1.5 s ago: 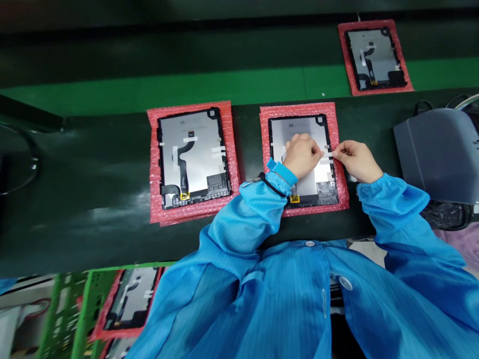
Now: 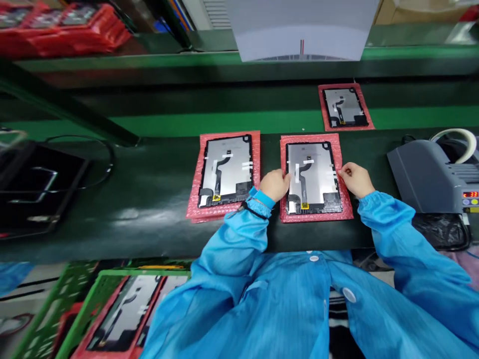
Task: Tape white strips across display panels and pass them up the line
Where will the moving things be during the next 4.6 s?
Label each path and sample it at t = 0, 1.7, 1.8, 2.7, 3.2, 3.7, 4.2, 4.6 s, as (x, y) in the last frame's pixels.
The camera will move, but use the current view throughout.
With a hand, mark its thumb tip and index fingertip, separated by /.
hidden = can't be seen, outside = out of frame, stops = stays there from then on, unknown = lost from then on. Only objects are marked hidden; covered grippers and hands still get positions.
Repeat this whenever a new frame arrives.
display panel on pink bubble wrap: (313, 177) (223, 175) stops
display panel on pink bubble wrap: (345, 107) (312, 102) (313, 123) (309, 171) stops
white tape strip: hidden hidden hidden (460, 218) outside outside (389, 172) (368, 156)
white tape strip: hidden hidden hidden hidden hidden (461, 217) (363, 193) (341, 175)
left hand: (287, 174)/(282, 179) (276, 147)/(279, 152) (279, 147)/(285, 153) unknown
right hand: (340, 171)/(342, 175) (321, 106)/(324, 101) (322, 136)/(323, 129) (466, 217)/(456, 224) outside (464, 218)/outside (365, 193)/(391, 182) (351, 174)/(371, 164)

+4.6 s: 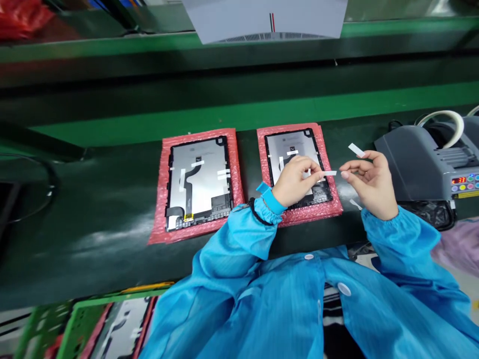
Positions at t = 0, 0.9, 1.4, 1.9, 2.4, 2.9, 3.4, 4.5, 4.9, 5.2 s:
display panel on pink bubble wrap: (295, 165) (295, 165) (295, 165) (295, 165) (295, 165) (295, 165) (295, 165) (295, 165) (298, 170) (218, 165)
white tape strip: (356, 150) (333, 144) (331, 146) (328, 146) (319, 157) (316, 157) (316, 158) (317, 160) (225, 171) (225, 171)
white tape strip: (329, 174) (318, 161) (317, 163) (319, 164) (225, 176) stops
left hand: (326, 172)/(318, 178) (315, 163)/(311, 168) (315, 165)/(311, 170) (313, 167)/(307, 165) (316, 155)/(312, 161) (315, 155)/(311, 161) (313, 157)/(309, 163) (268, 173)/(261, 175) (262, 175)/(266, 178) (173, 179)/(176, 181)
right hand: (339, 172)/(360, 158) (318, 160)/(338, 149) (316, 162)/(337, 151) (318, 168)/(335, 149) (317, 171)/(325, 161) (316, 155)/(324, 159) (320, 159)/(323, 161) (321, 158)/(328, 160) (311, 157)/(315, 144) (241, 152)/(250, 118)

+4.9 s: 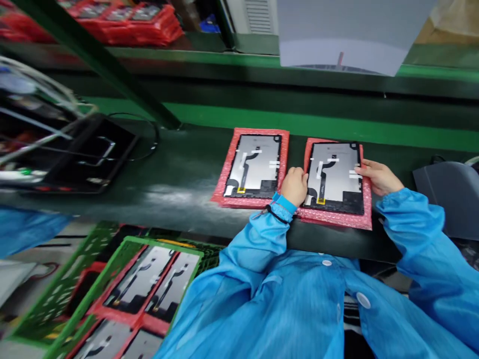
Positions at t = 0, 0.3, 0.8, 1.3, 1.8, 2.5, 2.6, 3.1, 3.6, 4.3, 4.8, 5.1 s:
display panel on pink bubble wrap: (335, 177) (273, 157) (252, 166) stops
white tape strip: hidden hidden hidden outside outside outside outside (441, 167) (396, 158) (383, 161) (377, 162) (385, 163)
white tape strip: hidden hidden hidden hidden outside (460, 241) (428, 226) (372, 192) (361, 180) (355, 183) stops
left hand: (303, 174)/(304, 178) (240, 159)/(240, 161) (235, 166)/(231, 162) (353, 192)/(352, 187) (354, 185)/(351, 184) (397, 207)/(392, 205) (405, 213)/(398, 209) (366, 189)/(360, 193) (352, 178)/(350, 182) (350, 181)/(345, 185) (348, 182)/(344, 181) (347, 166)/(345, 169)
right hand: (350, 169)/(354, 160) (293, 151)/(306, 127) (321, 184)/(323, 182) outside/(477, 252) outside (466, 247)/outside (435, 232)/(471, 234) (381, 194)/(402, 188) (362, 179)/(381, 173) (356, 182)/(373, 175) (354, 185)/(371, 172) (363, 184)/(371, 178)

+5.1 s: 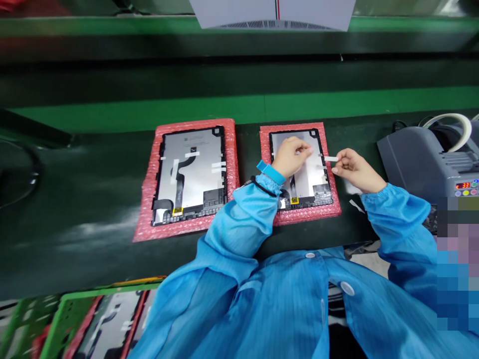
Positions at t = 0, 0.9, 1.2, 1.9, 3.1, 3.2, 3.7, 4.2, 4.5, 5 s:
display panel on pink bubble wrap: (300, 170) (300, 170) (300, 170) (300, 170) (298, 171) (269, 162) (194, 173) (186, 175) stops
white tape strip: (331, 159) (321, 162) (321, 159) (216, 163) stops
white tape strip: (320, 168) (320, 168) (320, 168) (321, 164) (216, 169) stops
white tape strip: hidden hidden hidden hidden hidden hidden hidden (450, 211) (449, 210) outside
left hand: (311, 152)/(309, 155) (317, 160)/(314, 165) (316, 160)/(312, 164) (314, 161)/(313, 156) (261, 173)/(258, 173) (231, 176)/(223, 172) (156, 186)/(157, 181) (308, 192)/(306, 181) (319, 180)/(317, 172) (307, 172)/(304, 168)
right hand: (329, 170)/(338, 160) (325, 160)/(328, 163) (324, 160)/(326, 163) (327, 163)/(326, 162) (311, 152)/(313, 144) (286, 146)/(288, 131) (229, 156)/(233, 143) (443, 221)/(428, 221) (455, 209)/(439, 213) (464, 218)/(460, 218)

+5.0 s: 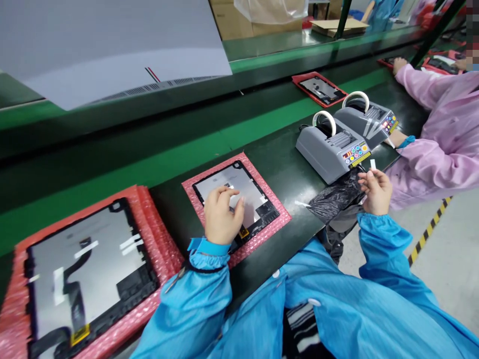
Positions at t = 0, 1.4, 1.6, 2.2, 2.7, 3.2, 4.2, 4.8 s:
white tape strip: (373, 165) (271, 167) (263, 167) (265, 163) (265, 166) (264, 166) (261, 181) (260, 181)
white tape strip: (362, 169) (261, 196) (254, 194) (258, 185) (259, 187) stops
left hand: (242, 198)/(239, 195) (261, 195)/(257, 202) (253, 194)/(251, 200) (254, 185)/(253, 190) (256, 189)/(254, 194) (256, 190)/(255, 196) (254, 181)/(252, 186) (250, 184)/(250, 187)
right hand: (367, 172)/(370, 172) (265, 195)/(279, 173) (256, 194)/(272, 171) (256, 183)/(270, 166) (258, 186)/(269, 169) (263, 186)/(267, 169) (255, 196)/(262, 184) (261, 180)/(262, 182)

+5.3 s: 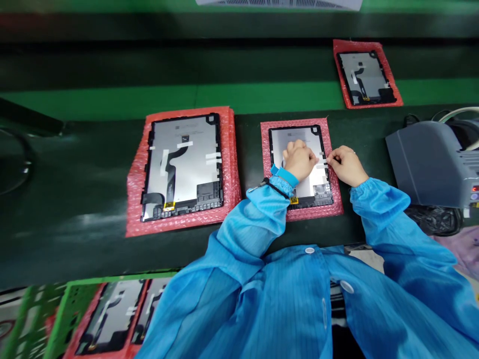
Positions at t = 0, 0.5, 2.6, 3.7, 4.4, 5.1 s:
display panel on pink bubble wrap: (366, 78) (366, 78) hidden (313, 178) stops
white tape strip: (323, 160) (323, 160) (212, 153) stops
white tape strip: hidden hidden hidden (455, 206) outside (398, 176)
white tape strip: hidden hidden hidden hidden (456, 207) (367, 194)
left hand: (316, 159)/(313, 163) (316, 160)/(311, 158) (284, 193)/(283, 188) (305, 188)/(301, 175) (328, 172)/(328, 166) (363, 187)/(355, 189)

